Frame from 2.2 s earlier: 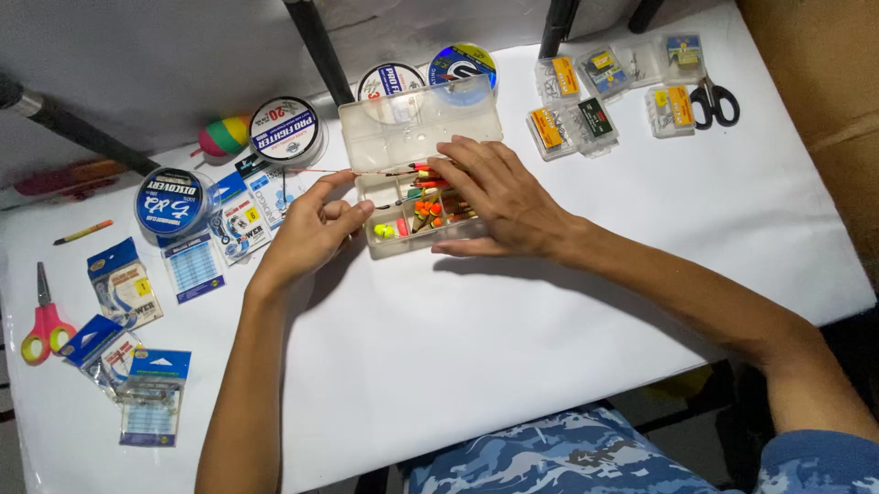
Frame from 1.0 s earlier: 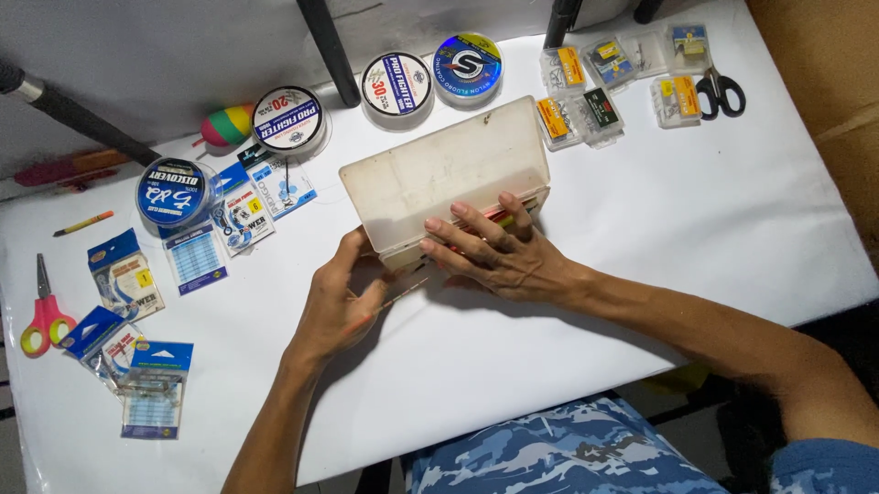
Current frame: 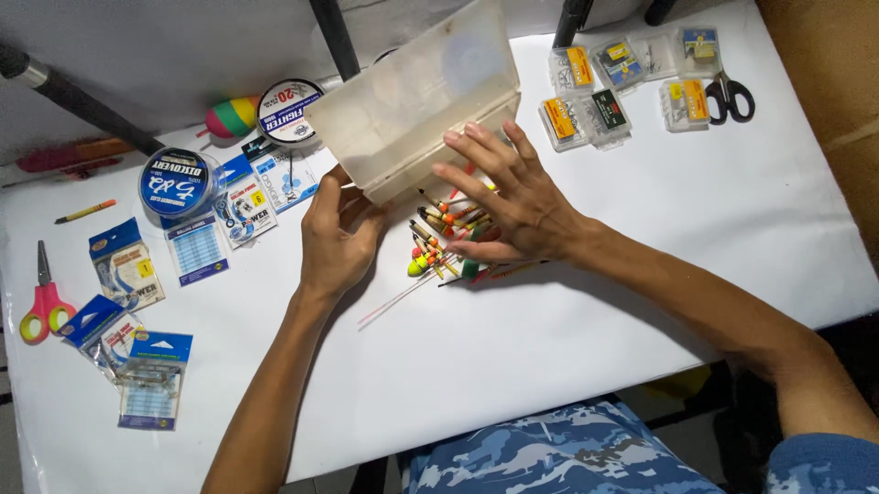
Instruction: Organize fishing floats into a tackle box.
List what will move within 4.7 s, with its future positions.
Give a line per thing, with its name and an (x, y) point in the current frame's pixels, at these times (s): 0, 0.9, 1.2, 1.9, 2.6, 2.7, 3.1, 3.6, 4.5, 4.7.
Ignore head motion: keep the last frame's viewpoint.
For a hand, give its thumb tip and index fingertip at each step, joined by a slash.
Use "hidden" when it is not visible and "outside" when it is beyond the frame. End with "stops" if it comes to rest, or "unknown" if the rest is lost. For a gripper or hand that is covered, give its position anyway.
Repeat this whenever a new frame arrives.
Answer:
clear plastic tackle box: (419, 121) (446, 168) stops
small pink float: (396, 264) (396, 264) (396, 264) (407, 245) (425, 245) stops
small neon yellow float: (416, 268) (416, 268) (416, 268) (416, 268) (421, 285) (421, 284) (418, 233) stops
dark green float: (470, 268) (470, 268) (470, 268) (470, 268) (470, 268) (470, 268) (474, 269) (474, 257) (468, 192) (461, 197)
left hand: (388, 206)/(362, 163) (396, 227)/(375, 189) (390, 240)/(377, 227) (406, 245)/(396, 245) (419, 290)/(416, 274) (420, 291)/(418, 273) (412, 250)/(402, 224) (436, 286)/(429, 277) (420, 294)/(432, 267) (424, 292)/(433, 267)
right hand: (438, 243)/(432, 165) (469, 307)/(454, 226) (467, 300)/(453, 230) (464, 296)/(452, 229) (478, 285)/(465, 245) (483, 282)/(470, 248) (482, 276)/(472, 256) (483, 262)/(474, 247) (489, 198)/(479, 186) (486, 210)/(462, 192)

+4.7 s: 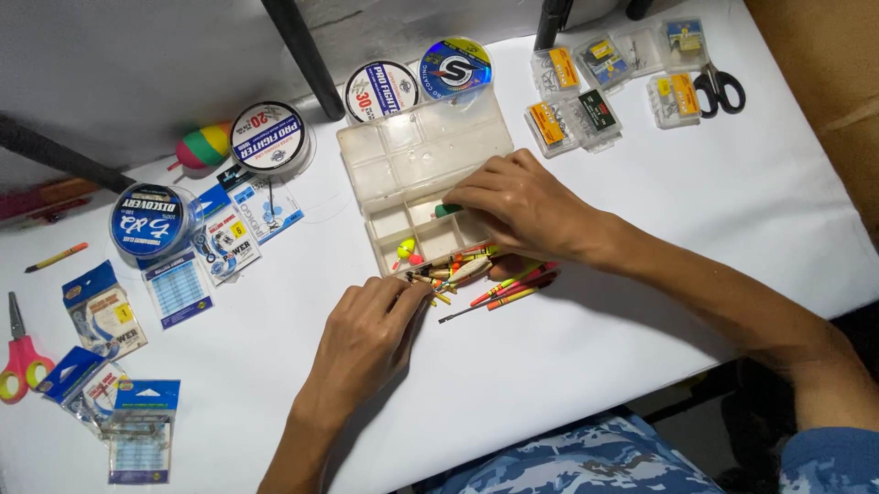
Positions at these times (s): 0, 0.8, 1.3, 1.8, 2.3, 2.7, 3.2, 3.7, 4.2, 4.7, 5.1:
fat pink, yellow and brown float: (514, 266) (514, 264) (507, 270) (474, 187) (460, 194) (451, 195) stops
cream float with orange tip: hidden hidden hidden (558, 255) (558, 255) (558, 255) (558, 255) (564, 251) (488, 178) (495, 185) (495, 185)
slender white float: (468, 269) (468, 269) (468, 269) (468, 269) (468, 269) (468, 269) (468, 269) (468, 272) (468, 275) (467, 276) (464, 243)
left hand: (418, 307)/(425, 281) (414, 311)/(430, 278) (388, 325)/(401, 289) (393, 318)/(404, 287) (400, 315)/(408, 287) (401, 315)/(408, 285) (450, 305)/(448, 281) (541, 250)/(536, 250) (484, 194)/(472, 177) (430, 297)/(433, 287) (424, 274)/(422, 264)
right hand: (475, 216)/(450, 200) (522, 257)/(520, 238) (523, 272)/(515, 256) (486, 193)/(483, 178) (485, 201)/(481, 199) (491, 202)/(467, 187) (488, 192)/(465, 188) (529, 158)/(521, 161) (535, 147)/(518, 154) (527, 263)/(526, 269) (529, 229)/(517, 222)

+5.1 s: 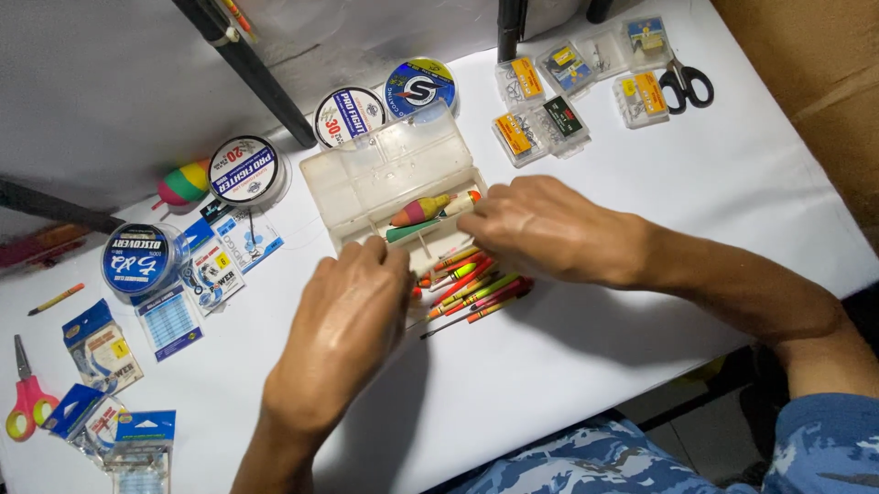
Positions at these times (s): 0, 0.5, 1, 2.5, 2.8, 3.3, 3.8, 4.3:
slender white float: (433, 261) (426, 218) (419, 226) (419, 226) (419, 226) (419, 226) hidden hidden
slender red-orange float: (467, 279) (467, 279) (471, 274) (414, 223) stops
slender pink float: hidden hidden hidden (484, 298) (484, 298) (480, 287) (477, 276) (430, 241)
left hand: (397, 291)/(396, 282) (392, 248)/(403, 232) (432, 295)/(439, 294) (350, 268)/(352, 244) (387, 259)/(390, 247) (400, 309)/(406, 306) (352, 261)/(350, 246) (359, 257)/(372, 244)
right hand: (500, 239)/(488, 233) (517, 297)/(509, 297) (517, 285)/(510, 292) (520, 269)/(507, 242) (523, 291)/(520, 286) (526, 281)/(518, 284) (531, 276)/(511, 264) (472, 232)/(466, 225)

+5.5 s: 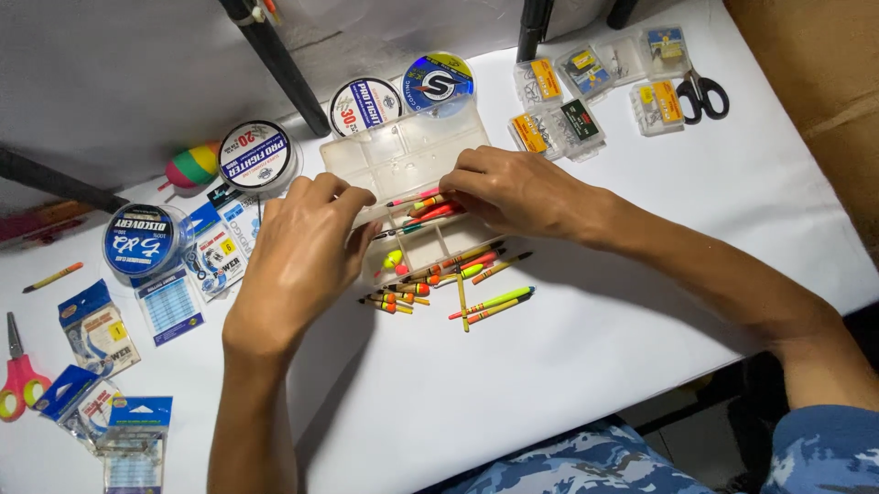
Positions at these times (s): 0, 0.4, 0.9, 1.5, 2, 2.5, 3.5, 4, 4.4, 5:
long neon yellow and orange float: (499, 299) (499, 299) (499, 299) (499, 299) (499, 299) (477, 303) (443, 209) (449, 206) (464, 199) (464, 199)
thin yellow and orange stick float: (494, 309) (494, 309) (494, 309) (494, 309) (494, 309) (494, 309) (494, 309) (494, 309) (485, 308) (486, 281)
left hand: (368, 229)/(371, 209) (446, 301)/(445, 297) (440, 299)/(439, 303) (457, 239)/(457, 226) (377, 313)/(362, 309) (388, 319)/(359, 304) (401, 316)/(409, 324) (393, 316)/(405, 313) (415, 264)/(426, 252) (419, 304)/(429, 310)
right hand: (463, 196)/(457, 193) (468, 202)/(472, 196) (520, 289)/(526, 275) (541, 270)/(527, 249) (508, 237)/(508, 218) (528, 290)/(502, 285) (472, 208)/(468, 201) (484, 201)/(482, 194) (519, 289)/(511, 277) (538, 283)/(531, 275)

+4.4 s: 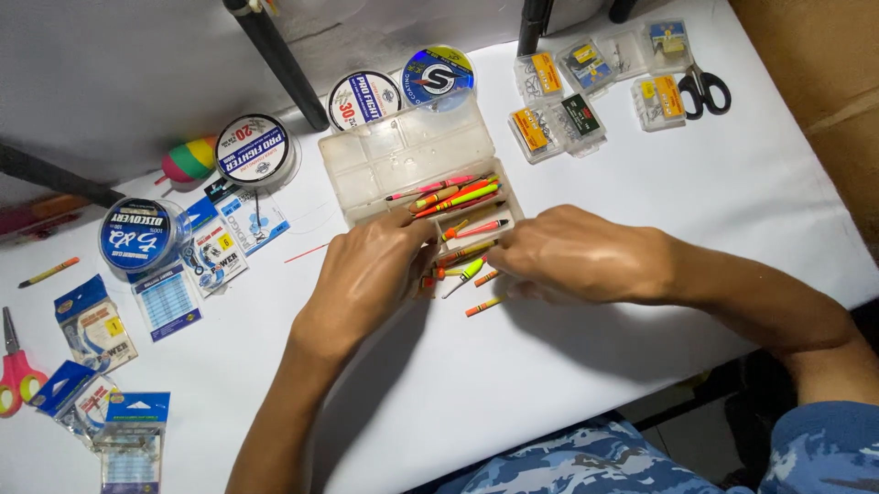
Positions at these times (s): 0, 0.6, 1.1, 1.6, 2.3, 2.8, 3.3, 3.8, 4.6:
thin yellow and orange stick float: (488, 305) (489, 277) (469, 223) hidden hidden hidden hidden hidden hidden
short neon yellow float with white stem: (472, 268) (472, 268) (469, 278) (485, 206) hidden hidden hidden hidden hidden
brown stick float with orange tip: (488, 277) (488, 277) (488, 277) (485, 286) (469, 219) hidden hidden hidden hidden
left hand: (417, 260)/(427, 247) (420, 300)/(430, 306) (424, 301)/(433, 304) (451, 240)/(446, 232) (452, 270)/(458, 275) (449, 267)/(458, 270) (455, 228)/(450, 224) (412, 272)/(417, 258) (395, 308)/(400, 316)
right hand: (521, 285)/(513, 273) (541, 279)/(533, 272) (514, 222)/(507, 217) (523, 268)/(504, 269) (519, 212)/(516, 208) (515, 217)/(510, 211) (516, 223)/(517, 215) (533, 277)/(521, 271) (521, 278)/(511, 266)

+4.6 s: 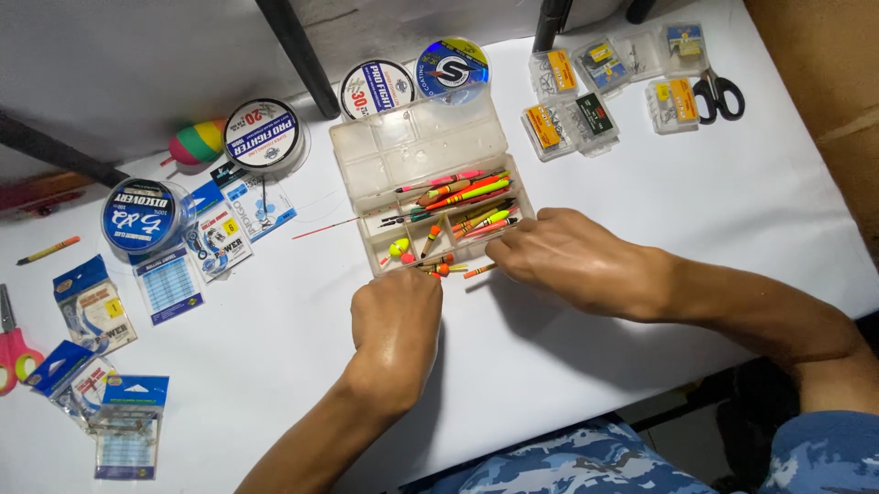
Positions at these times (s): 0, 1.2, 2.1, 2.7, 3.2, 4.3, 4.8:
left hand: (398, 301)/(402, 309) (414, 260)/(422, 249) (397, 304)/(404, 288) (407, 304)/(412, 298) (391, 283)/(396, 291) (422, 305)/(427, 306) (414, 306)/(423, 307)
right hand: (528, 276)/(519, 263) (491, 265)/(481, 263) (472, 213)/(468, 213) (456, 194)/(452, 185) (480, 264)/(472, 261) (488, 284)/(478, 279) (487, 244)/(474, 229)

